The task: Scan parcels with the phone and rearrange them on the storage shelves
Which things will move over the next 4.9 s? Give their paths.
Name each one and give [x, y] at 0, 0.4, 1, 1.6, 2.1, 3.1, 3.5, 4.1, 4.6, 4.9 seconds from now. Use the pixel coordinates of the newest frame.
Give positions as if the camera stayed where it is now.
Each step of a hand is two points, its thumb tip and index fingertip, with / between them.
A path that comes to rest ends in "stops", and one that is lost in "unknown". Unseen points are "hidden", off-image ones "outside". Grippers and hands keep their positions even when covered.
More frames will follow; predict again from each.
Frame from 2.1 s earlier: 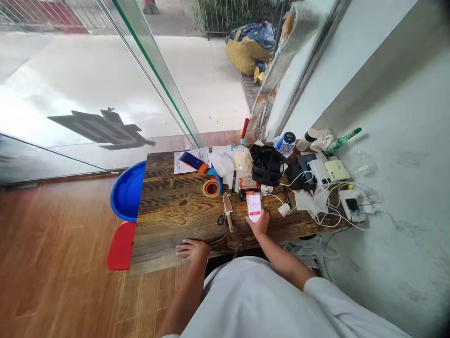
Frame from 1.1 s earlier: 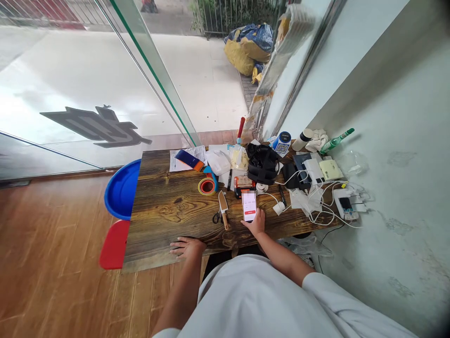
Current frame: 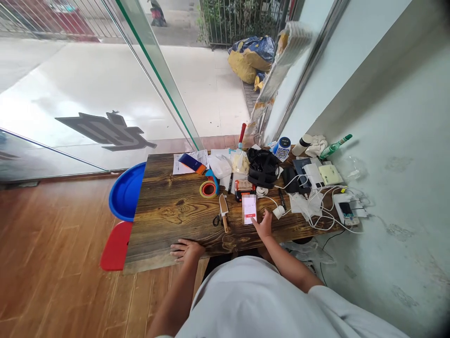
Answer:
smartphone: [250, 208] [250, 208] [245, 222] stops
left hand: [200, 247]/[180, 239] [215, 235]/[203, 223] [243, 247]/[236, 213] [250, 255]/[235, 211] [249, 254]/[234, 211] [241, 246]/[236, 208] stops
right hand: [255, 214]/[261, 209] [247, 213]/[251, 210] [262, 227]/[253, 218] [265, 230]/[254, 213] [264, 225]/[255, 211] [256, 220]/[251, 212] [250, 221]/[250, 207] [251, 235]/[245, 217] [255, 234]/[247, 219] [256, 233]/[248, 215]

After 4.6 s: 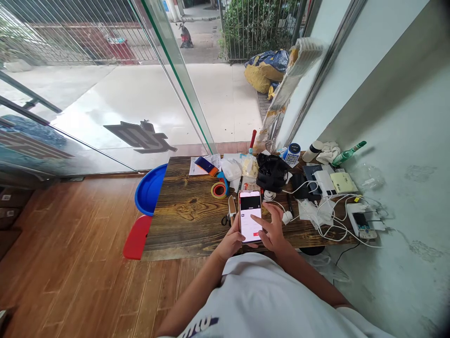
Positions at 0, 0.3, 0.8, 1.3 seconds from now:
left hand: [243, 240]/[243, 206] [243, 241]/[245, 207] [244, 241]/[243, 207] [246, 224]/[242, 207]
right hand: [258, 230]/[251, 215] [258, 228]/[252, 211] [260, 219]/[259, 202] [256, 232]/[250, 213]

